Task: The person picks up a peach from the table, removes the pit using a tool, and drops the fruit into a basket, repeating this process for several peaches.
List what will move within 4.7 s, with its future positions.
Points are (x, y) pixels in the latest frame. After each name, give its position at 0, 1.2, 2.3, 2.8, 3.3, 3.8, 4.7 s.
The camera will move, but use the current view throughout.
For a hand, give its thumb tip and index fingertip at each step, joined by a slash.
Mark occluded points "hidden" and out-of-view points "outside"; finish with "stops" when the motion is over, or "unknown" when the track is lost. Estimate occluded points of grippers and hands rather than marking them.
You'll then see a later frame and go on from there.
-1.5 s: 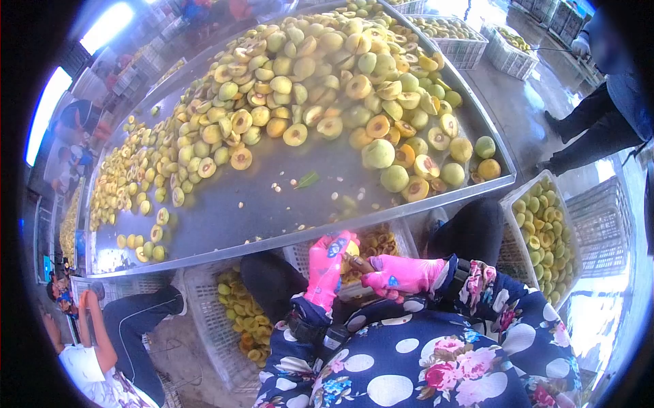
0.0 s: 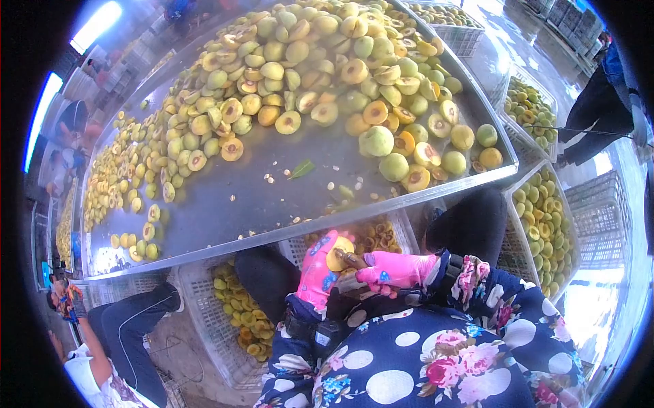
metal pitting tool: (353, 259) (356, 268) (357, 260) (355, 266) (366, 254) (362, 264) (350, 255)
yellow peach half: (340, 254) (349, 258) (344, 252) (347, 256) (346, 242) (350, 251) (340, 234)
left hand: (331, 234)/(343, 234) (341, 243)/(347, 240) (332, 235)/(348, 231) (337, 239)/(352, 237) (315, 231)/(346, 223) (342, 234)/(351, 229) (321, 229)/(328, 213)
right hand: (360, 277)/(366, 282) (365, 283)/(369, 283) (363, 278)/(374, 282) (364, 281)/(373, 284) (376, 267)/(372, 277) (370, 283)/(374, 285) (355, 273)/(370, 285)

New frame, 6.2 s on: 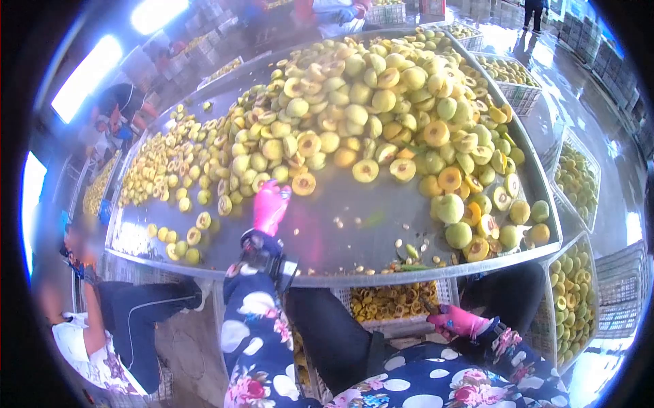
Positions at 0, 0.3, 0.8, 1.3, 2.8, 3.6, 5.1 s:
metal pitting tool: (433, 309) (431, 310) (422, 301) (430, 306) (417, 335) (411, 335) (417, 314)
yellow peach half: (304, 185) (322, 194) (391, 288) (406, 303) hidden (409, 315) hidden
left hand: (288, 190)/(275, 182) (323, 194)/(315, 183) (379, 274)/(397, 261) (384, 284)/(409, 273) (411, 302)/(417, 301) (408, 305)/(413, 305) (261, 306)/(252, 305)
right hand: (429, 319)/(435, 327) (431, 323)/(435, 324) (424, 321)/(422, 317) (431, 330)/(428, 322) (421, 354)/(432, 356) (415, 351)/(431, 354) (411, 323)/(413, 321)

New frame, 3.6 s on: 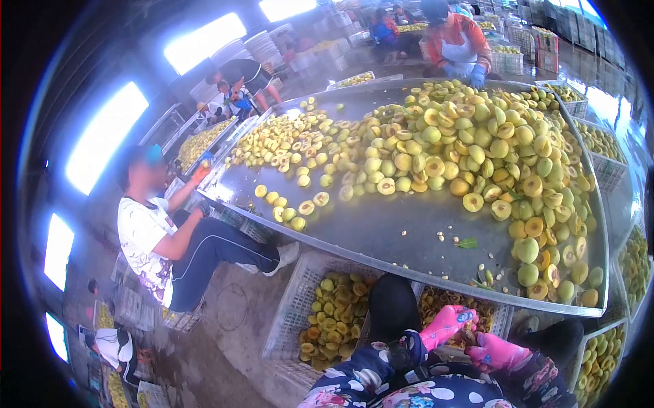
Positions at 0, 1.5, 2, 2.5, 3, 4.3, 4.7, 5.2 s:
metal pitting tool: (469, 336) (474, 329) (489, 332) (505, 300) (491, 305) (477, 325) (481, 318) (477, 328)
yellow peach half: (473, 202) (473, 202) (477, 222) (480, 250) (480, 294) (477, 311) (479, 306) hidden
left hand: (474, 313)/(476, 317) (357, 275)/(346, 273) (476, 199)/(467, 190) (484, 244)/(485, 239) (475, 273)/(492, 275) (481, 291)/(486, 299) (473, 286)/(486, 291) (396, 260)/(389, 250)
right hand: (467, 350)/(477, 358) (467, 334)/(468, 334) (482, 340)/(485, 343) (501, 311)/(495, 309) (487, 321)/(487, 322) (473, 336)/(479, 332) (481, 331)/(477, 342) (474, 339)/(476, 345)

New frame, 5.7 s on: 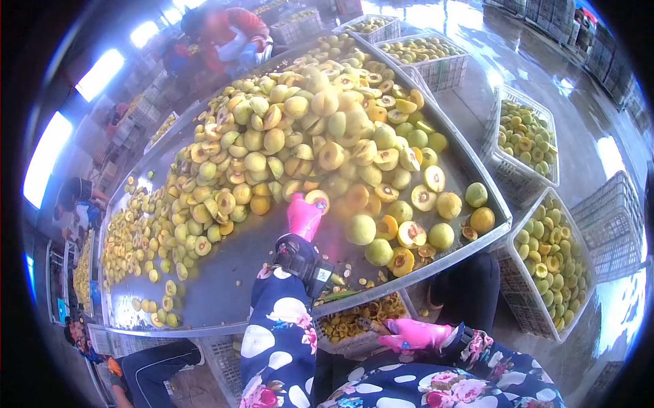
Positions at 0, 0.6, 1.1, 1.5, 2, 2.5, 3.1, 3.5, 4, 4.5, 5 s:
metal pitting tool: (375, 326) (359, 328) (349, 337) (350, 340) (354, 333) (366, 316) (361, 339) (353, 344) (356, 338) (354, 333) (350, 338)
yellow-green peach half: (317, 201) (308, 301) (323, 337) (328, 339) (336, 333) (346, 341) (327, 338) (331, 341) (340, 342) (341, 330) (339, 332)
left hand: (321, 198)/(305, 196) (284, 291)/(313, 275) (301, 325)/(321, 305) (304, 326)/(324, 308) (319, 319)/(333, 307) (323, 327)/(348, 318) (305, 324)/(325, 312) (311, 326)/(327, 312) (326, 329)/(331, 317) (331, 315)/(333, 312) (328, 318)/(329, 314)
right hand: (380, 341)/(388, 341) (360, 348)/(359, 338) (356, 360)/(360, 351) (358, 361)/(362, 352) (361, 349)/(362, 337) (357, 337)/(359, 317) (367, 359)/(372, 348) (362, 363)/(369, 352) (362, 357)/(370, 347) (360, 353)/(363, 340) (359, 350)/(362, 344)

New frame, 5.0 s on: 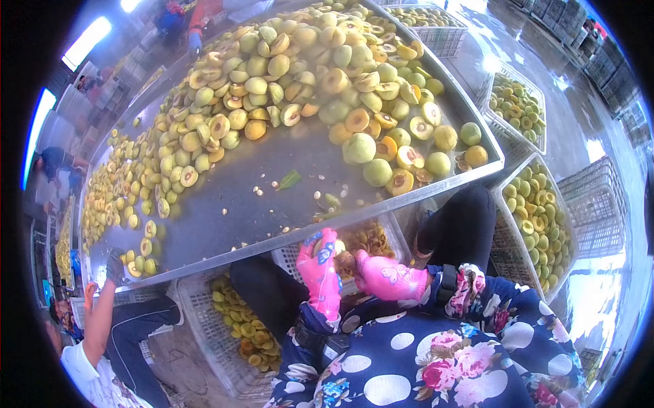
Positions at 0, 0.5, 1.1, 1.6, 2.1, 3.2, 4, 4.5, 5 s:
left hand: (326, 235)/(326, 232) (329, 241)/(325, 239) (330, 241)/(327, 240) (331, 249)/(327, 243) (321, 246)/(321, 243) (323, 244)/(323, 241) (331, 241)/(333, 242) (332, 241)/(334, 237) (323, 240)/(325, 237)
right hand: (357, 275)/(360, 270) (353, 282)/(355, 270) (351, 280)/(350, 276) (348, 276)/(352, 279) (347, 268)/(351, 272) (345, 271)/(348, 274) (351, 276)/(353, 277) (356, 274)/(357, 273) (344, 268)/(358, 271)

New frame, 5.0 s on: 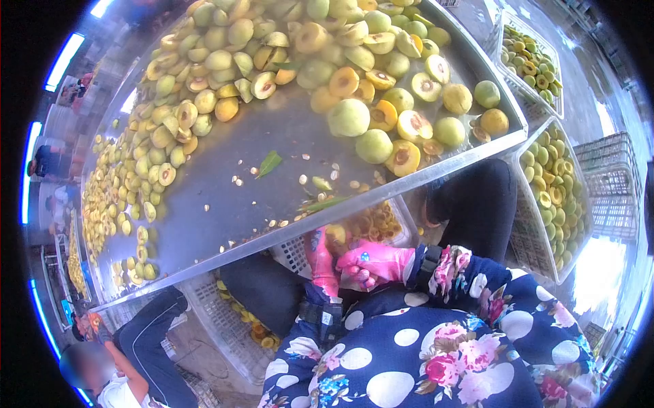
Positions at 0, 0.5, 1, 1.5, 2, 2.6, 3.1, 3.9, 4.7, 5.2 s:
metal pitting tool: (339, 250) (345, 240) (361, 247) (366, 231) (337, 255) (358, 206) (361, 220) (332, 269) (351, 267) (350, 278)
yellow-green peach half: (335, 236) (315, 244) hidden hidden hidden hidden hidden hidden hidden hidden
orange-yellow peach half: (227, 108) (227, 108) (227, 108) (226, 137) (228, 184) (325, 250) (305, 250) (309, 268) (332, 263) (337, 260)
left hand: (318, 226)/(321, 220) (330, 235)/(313, 221) (216, 320)/(213, 315) (238, 102)/(212, 99) (196, 178)/(220, 161) (296, 223)/(321, 215) (278, 237)/(316, 229) (276, 251)/(309, 232) (321, 243)/(333, 231) (331, 242)/(335, 236)
right hand: (341, 265)/(357, 269) (347, 253)/(356, 253) (360, 261)/(367, 259) (362, 241)/(368, 242) (344, 275)/(353, 274) (342, 239)/(337, 206) (355, 250)/(352, 231) (345, 295)/(355, 285) (363, 288)/(372, 277) (359, 299)/(372, 297)

